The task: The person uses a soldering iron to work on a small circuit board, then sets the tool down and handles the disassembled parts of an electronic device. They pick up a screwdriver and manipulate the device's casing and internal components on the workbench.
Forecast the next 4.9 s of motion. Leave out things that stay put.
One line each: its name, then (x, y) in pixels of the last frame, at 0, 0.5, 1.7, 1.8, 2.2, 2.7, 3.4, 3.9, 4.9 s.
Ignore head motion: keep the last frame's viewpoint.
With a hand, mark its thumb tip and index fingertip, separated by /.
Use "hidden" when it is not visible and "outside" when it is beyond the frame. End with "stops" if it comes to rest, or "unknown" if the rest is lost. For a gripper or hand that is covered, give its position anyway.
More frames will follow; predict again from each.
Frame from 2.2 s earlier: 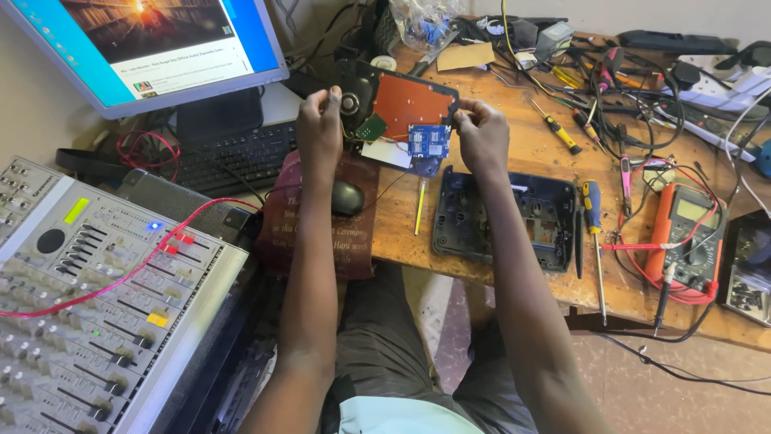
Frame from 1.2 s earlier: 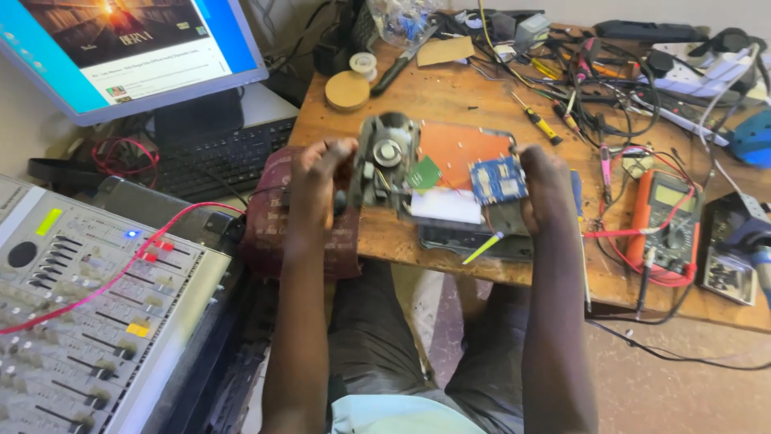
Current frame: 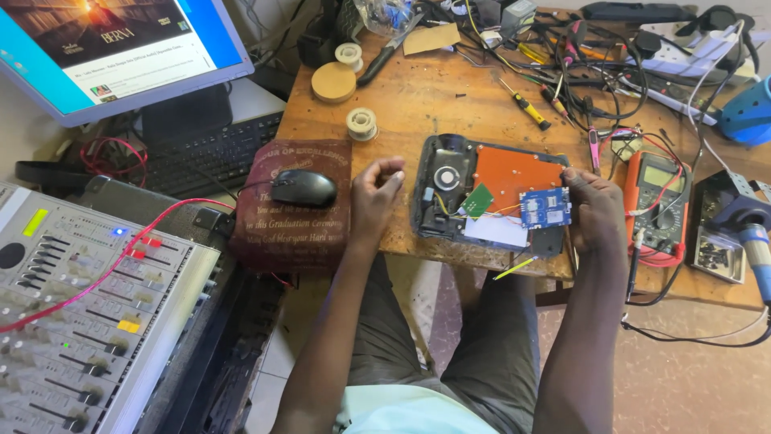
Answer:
device front panel with orange circuit board and speaker: (494, 197) (504, 180) (514, 182) (518, 184) (512, 182) (512, 184) (513, 185) (519, 176) (504, 177)
black plastic back casing with antenna: (482, 217) (457, 202) (410, 148) stops
small blue circuit board: (545, 207) (557, 198) (560, 200) (564, 202) (557, 203) (559, 203) (559, 204) (567, 196) (550, 195)
left hand: (405, 176)/(405, 164) (429, 163)/(441, 151) (403, 157)/(406, 140) (427, 184)/(426, 168) (427, 199)/(429, 193) (428, 199)/(431, 196) (429, 198)/(432, 195) (424, 199)/(432, 194) (435, 183)/(434, 154)
right hand: (566, 171)/(558, 174) (579, 162)/(573, 164) (589, 167)/(582, 179) (593, 170)/(587, 183) (586, 170)/(578, 177) (591, 168)/(580, 174) (590, 170)/(579, 175) (596, 161)/(585, 169) (577, 159)/(571, 166)

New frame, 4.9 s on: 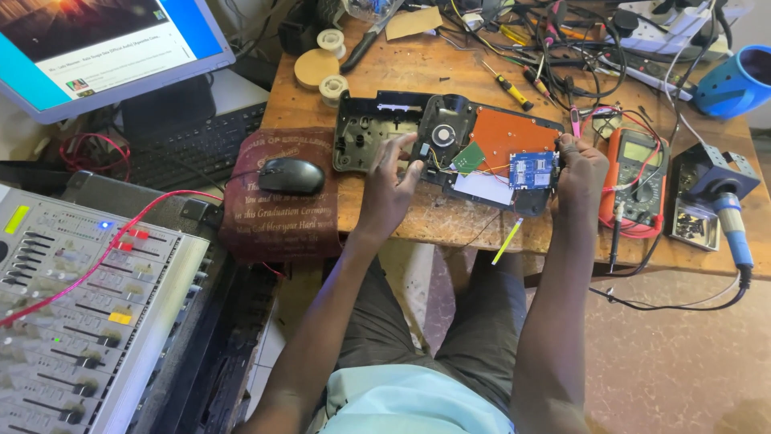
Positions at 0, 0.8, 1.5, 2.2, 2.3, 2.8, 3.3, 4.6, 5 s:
device front panel with orange circuit board and speaker: (487, 154) (485, 165) (480, 165) (472, 164) (471, 165) (475, 160) (463, 161) (428, 176) (436, 194)
small blue circuit board: (531, 170) (532, 179) (541, 181) (522, 160) (523, 156) (523, 152) (513, 150) (476, 164) (473, 160)
left hand: (418, 161)/(417, 133) (415, 183)/(408, 161) (541, 211)/(545, 157) (537, 181)/(541, 139) (534, 175)/(539, 134) (531, 174)/(541, 129) (521, 174)/(529, 125) (359, 176)/(360, 166) (380, 220)/(372, 208)
right hand: (557, 134)/(551, 141) (559, 149)/(554, 148) (557, 153)/(551, 153) (546, 146)/(538, 151) (546, 149)/(538, 151) (550, 144)/(540, 148) (535, 141)/(525, 140) (482, 125)/(472, 127) (510, 136)/(496, 135)

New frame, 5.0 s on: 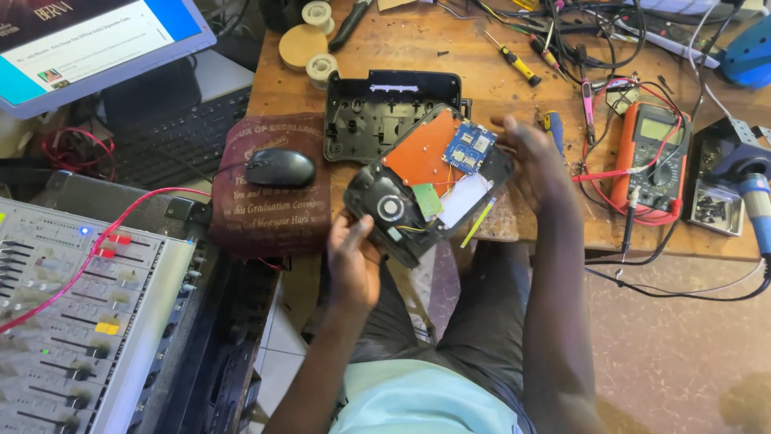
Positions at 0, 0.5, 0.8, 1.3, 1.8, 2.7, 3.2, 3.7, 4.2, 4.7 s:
device front panel with orange circuit board and speaker: (429, 184) (447, 177) (447, 168) (461, 174) (489, 178) (516, 176) (519, 172) (537, 179) (526, 190) (527, 178)
small blue circuit board: (469, 147) (464, 122) (448, 115) (447, 122) (452, 140) (472, 151) (472, 150) (487, 156) (477, 167) (477, 158)
left hand: (369, 215)/(362, 201) (422, 233)/(401, 207) (446, 231)/(417, 197) (482, 236)/(450, 198) (422, 203)/(415, 185) (375, 169)/(388, 155) (359, 174)/(377, 155) (435, 187)/(458, 130) (448, 185)/(450, 120) (439, 184)/(451, 123)
right hand: (509, 119)/(494, 117) (496, 167)/(520, 154) (499, 178)/(516, 167) (528, 202)/(516, 188) (570, 169)/(558, 164) (591, 147)/(574, 142) (588, 135)/(571, 137) (615, 144)/(599, 141) (602, 154)/(584, 150) (599, 143)/(588, 138)

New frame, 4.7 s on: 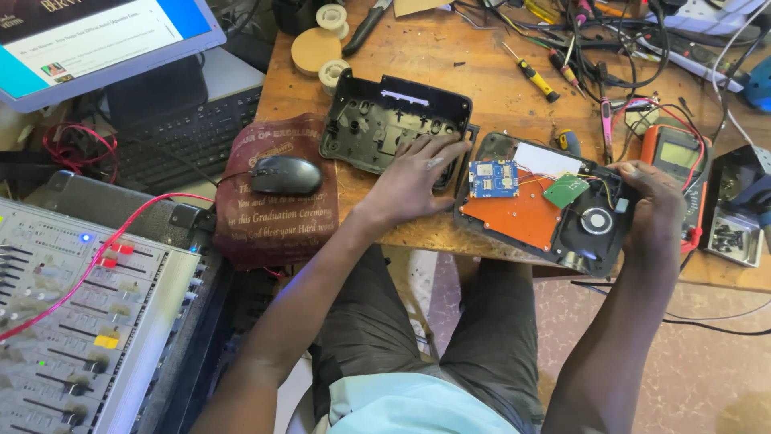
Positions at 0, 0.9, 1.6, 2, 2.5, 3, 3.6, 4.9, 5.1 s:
device front panel with orange circuit board and speaker: (546, 203) (554, 219) (563, 223) (548, 221) (537, 208) (535, 190) (528, 185) (523, 203) (529, 205)
small blue circuit board: (494, 178) (501, 194) (511, 200) (493, 202) (484, 192) (486, 171) (482, 169) (477, 176) (483, 178)
left hand: (455, 205)/(471, 143) (454, 189)/(487, 170) (480, 156)/(490, 144) (496, 98)/(509, 80) (498, 80)/(494, 75) (493, 87)/(492, 77) (477, 208)/(465, 154) (443, 195)/(448, 149) (434, 186)/(439, 167)
right hand: (623, 171)/(612, 166) (633, 182)/(616, 177) (644, 181)/(623, 180) (620, 176)/(605, 175) (606, 164)/(592, 158) (606, 151)/(594, 150) (583, 135)/(572, 147) (597, 180)/(568, 160) (609, 187)/(579, 164)

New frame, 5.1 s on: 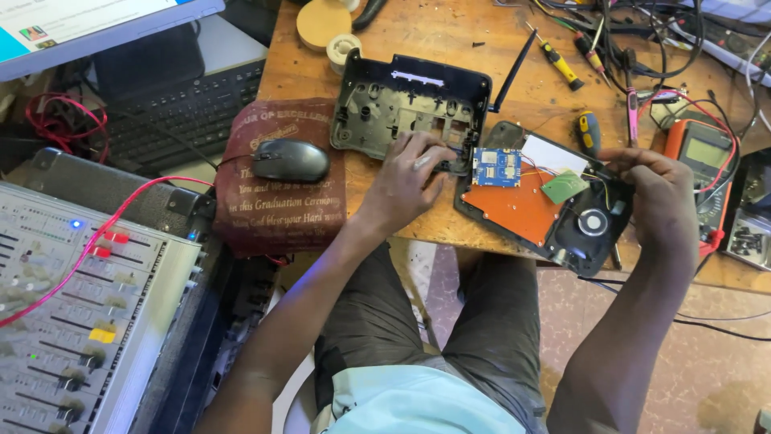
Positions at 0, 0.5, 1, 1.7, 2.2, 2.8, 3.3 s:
device front panel with orange circuit board and speaker: (543, 198) (552, 194) (549, 187) (527, 181) (516, 183) (509, 183) (509, 183)
small blue circuit board: (496, 168) (507, 166) (507, 157) (491, 152) (484, 133) stops
left hand: (446, 175)/(452, 156) (456, 165)/(455, 155) (452, 166)/(451, 159) (497, 177)/(491, 128) (490, 148)/(487, 115) (473, 158)/(473, 124) (493, 156)/(512, 106)
right hand: (630, 183)/(600, 157) (635, 184)/(609, 157) (631, 177)/(606, 152) (615, 163)/(587, 147) (521, 162)/(532, 138) (502, 149)/(511, 129) (490, 144)/(510, 124)

